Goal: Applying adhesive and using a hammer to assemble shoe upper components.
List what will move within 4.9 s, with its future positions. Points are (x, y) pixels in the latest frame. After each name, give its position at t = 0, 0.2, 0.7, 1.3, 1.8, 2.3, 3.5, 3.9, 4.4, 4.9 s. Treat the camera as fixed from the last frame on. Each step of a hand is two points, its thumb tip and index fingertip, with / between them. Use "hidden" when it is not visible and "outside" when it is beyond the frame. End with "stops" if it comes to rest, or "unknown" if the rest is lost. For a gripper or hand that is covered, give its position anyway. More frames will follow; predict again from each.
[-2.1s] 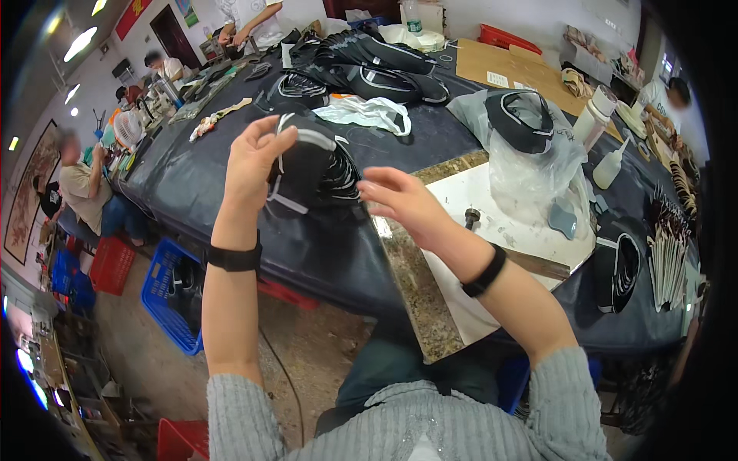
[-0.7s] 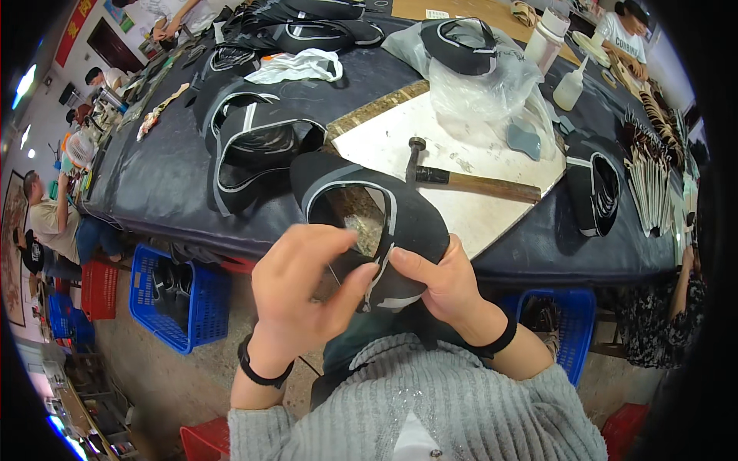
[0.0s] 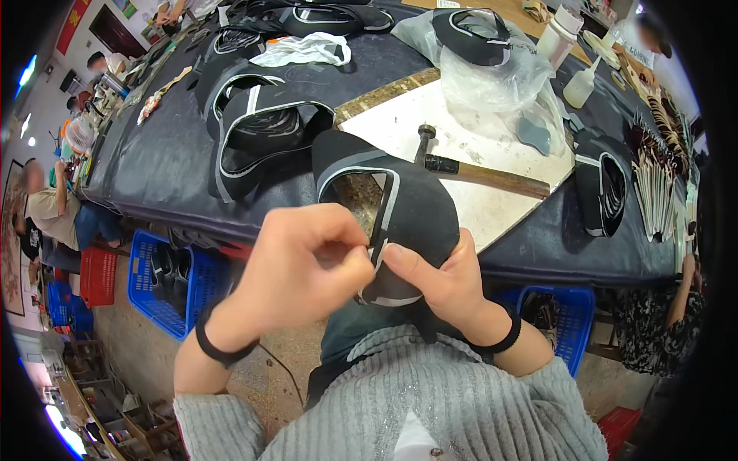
black shoe upper with grey trim: (406, 207) (403, 205) (411, 210) (409, 213) (408, 214) (406, 214) (264, 369) (406, 312) (410, 290) (402, 285)
left hand: (352, 262)/(356, 249) (354, 255)/(356, 245) (368, 232)/(363, 232) (364, 243)/(372, 234) (362, 238)/(369, 232) (354, 239)/(349, 234) (172, 366)/(162, 358) (388, 304)/(396, 283) (390, 289)/(387, 267) (399, 308)/(399, 292)
right hand: (388, 250)/(382, 243) (384, 248)/(379, 239) (399, 237)/(390, 217) (452, 190)/(420, 187) (458, 192)/(419, 187) (454, 193)/(416, 188) (357, 402)/(335, 370) (415, 304)/(413, 280) (432, 284)/(429, 269) (432, 281)/(431, 271)

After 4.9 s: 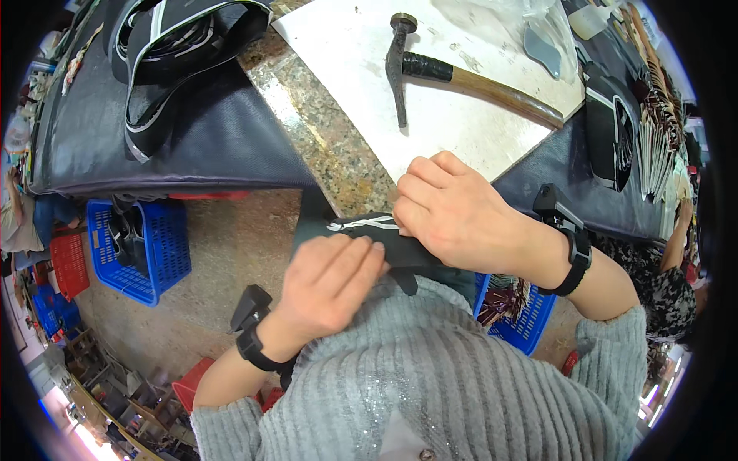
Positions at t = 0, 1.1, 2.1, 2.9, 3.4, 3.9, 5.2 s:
black shoe upper with grey trim: (375, 236) (399, 248) (403, 258) (409, 261) (410, 261) (405, 259) (419, 252)
wooden-handled hammer: (467, 80) (467, 80) (467, 80) (467, 80) (467, 80) (467, 80) (492, 216)
left hand: (372, 265)/(372, 248) (372, 239)/(380, 210) (374, 263)/(382, 241) (370, 265)/(383, 245) (369, 269)/(384, 247) (374, 260)/(379, 251) (378, 265)/(384, 245)
right hand: (415, 229)/(413, 216) (437, 243)/(411, 234) (431, 240)/(408, 222) (436, 243)/(408, 239) (438, 243)/(403, 240) (440, 247)/(424, 241) (498, 192)/(485, 171)

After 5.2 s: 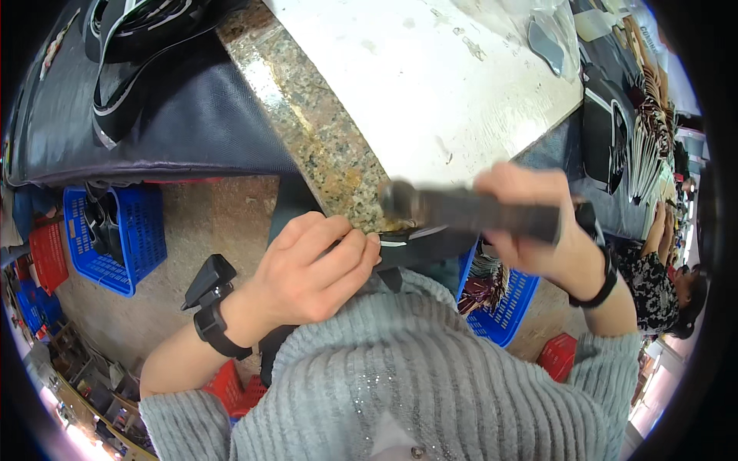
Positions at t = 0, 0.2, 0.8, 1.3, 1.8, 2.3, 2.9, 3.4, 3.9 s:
black shoe upper with grey trim: (409, 248) (394, 257) (389, 256) (384, 260) (380, 259) (376, 270) (388, 255) (393, 259) (380, 255)
wooden-handled hammer: (490, 213) (473, 246) (470, 245) (464, 250) (459, 246) (450, 250) (475, 250) (471, 248) (469, 249)
left hand: (365, 259)/(373, 240) (360, 254)/(369, 243) (364, 257)/(361, 242) (364, 258)/(356, 240) (357, 259)/(354, 242) (352, 254)/(353, 244) (357, 249)/(352, 228) (364, 250)/(379, 234) (345, 241)/(347, 222)
right hand: (498, 189)/(487, 167) (470, 260)/(487, 232) (459, 264)/(486, 235) (453, 267)/(483, 240) (452, 266)/(481, 239) (445, 271)/(469, 239) (462, 266)/(495, 244) (454, 264)/(492, 244) (455, 268)/(491, 246)

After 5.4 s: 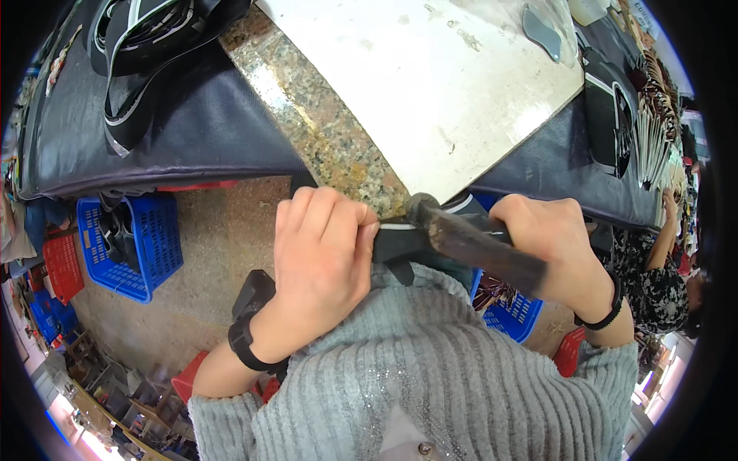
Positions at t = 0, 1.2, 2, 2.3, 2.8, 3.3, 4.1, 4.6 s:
black shoe upper with grey trim: (399, 242) (402, 236) (391, 242) (393, 242) (382, 239) (397, 238) (395, 240) (407, 231)
wooden-handled hammer: (489, 234) (480, 229) (463, 234) (472, 226) (457, 231) (478, 215) (505, 236) (510, 220)
left hand: (359, 227)/(368, 224) (367, 233)/(375, 221) (367, 244)/(364, 220) (369, 244)/(366, 226) (363, 241)/(358, 215) (366, 245)/(361, 231) stops
right hand: (472, 256)/(505, 230) (469, 246)/(503, 224) (466, 251)/(487, 223) (463, 245)/(490, 217) (451, 253)/(482, 225) (458, 238)/(489, 207) (470, 254)/(500, 222) (496, 239)/(511, 212)

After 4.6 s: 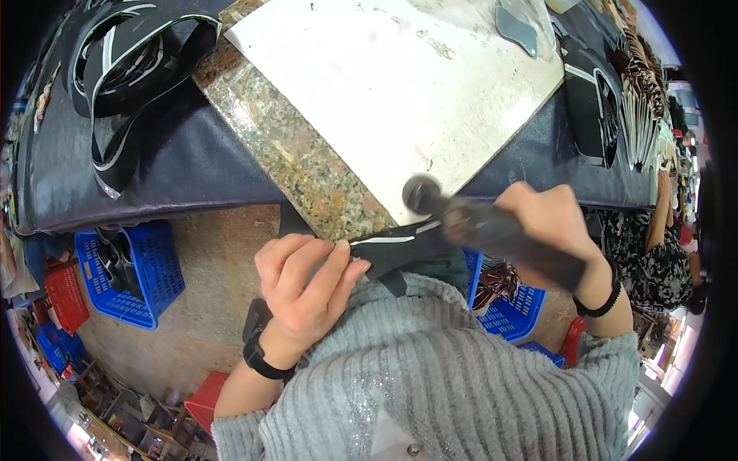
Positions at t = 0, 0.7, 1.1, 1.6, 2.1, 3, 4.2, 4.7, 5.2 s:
black shoe upper with grey trim: (394, 249) (394, 255) (405, 252) (410, 256) (418, 241) (378, 283) hidden (414, 78) (414, 78)
wooden-handled hammer: (496, 230) (478, 232) (480, 237) (478, 223) (428, 82) (436, 95) stops
translucent glue squeeze bottle: (563, 5) (563, 5) (563, 5) (563, 5) (563, 5) (563, 5) outside hidden (506, 133)
left hand: (360, 265)/(349, 250) (358, 256)/(336, 250) (367, 251)/(361, 224) (368, 269)/(373, 247) (365, 233)/(360, 225) (342, 314)/(339, 266) (71, 222)/(101, 196) outside outside
right hand: (482, 251)/(497, 222) (478, 255)/(486, 232) (480, 257)/(490, 230) (456, 250)/(479, 219) (418, 106)/(440, 85) (442, 271)/(415, 246) outside/(562, 1) unknown

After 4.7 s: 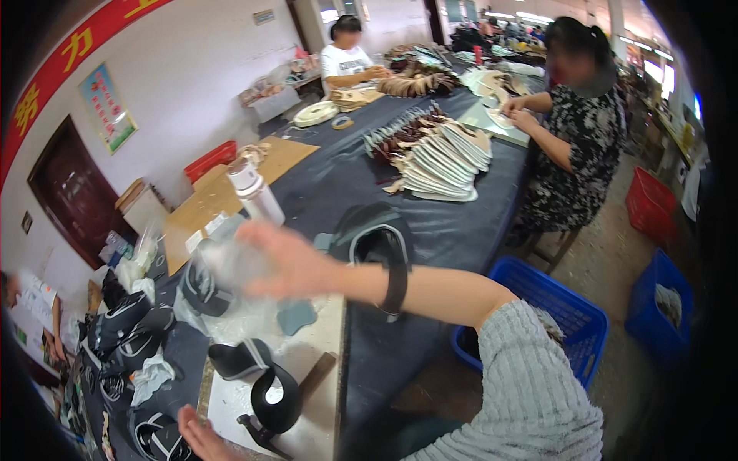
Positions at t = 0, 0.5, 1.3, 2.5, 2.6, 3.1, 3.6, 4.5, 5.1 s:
black shoe upper with grey trim: (263, 380) (263, 380) (263, 380) (277, 419) (275, 420) (283, 427) outside outside (249, 460)
translucent glue squeeze bottle: (234, 263) (319, 406) (288, 407) (283, 394) (270, 401) (254, 425) (251, 311) (144, 346) (224, 322)
left hand: (190, 426)/(185, 410) (178, 439)/(184, 431) (217, 416)/(181, 401) (228, 404)/(220, 396) (224, 415)/(216, 403) (220, 434)/(207, 415) outside outside/(207, 460) outside/(235, 449)
right hand: (255, 294)/(241, 243) (347, 415)/(316, 389) (309, 422)/(284, 386) (306, 378)/(282, 372) (295, 382)/(269, 379) (275, 397)/(240, 398) (250, 341)/(254, 257) (145, 346)/(141, 274) (218, 285)/(220, 270)

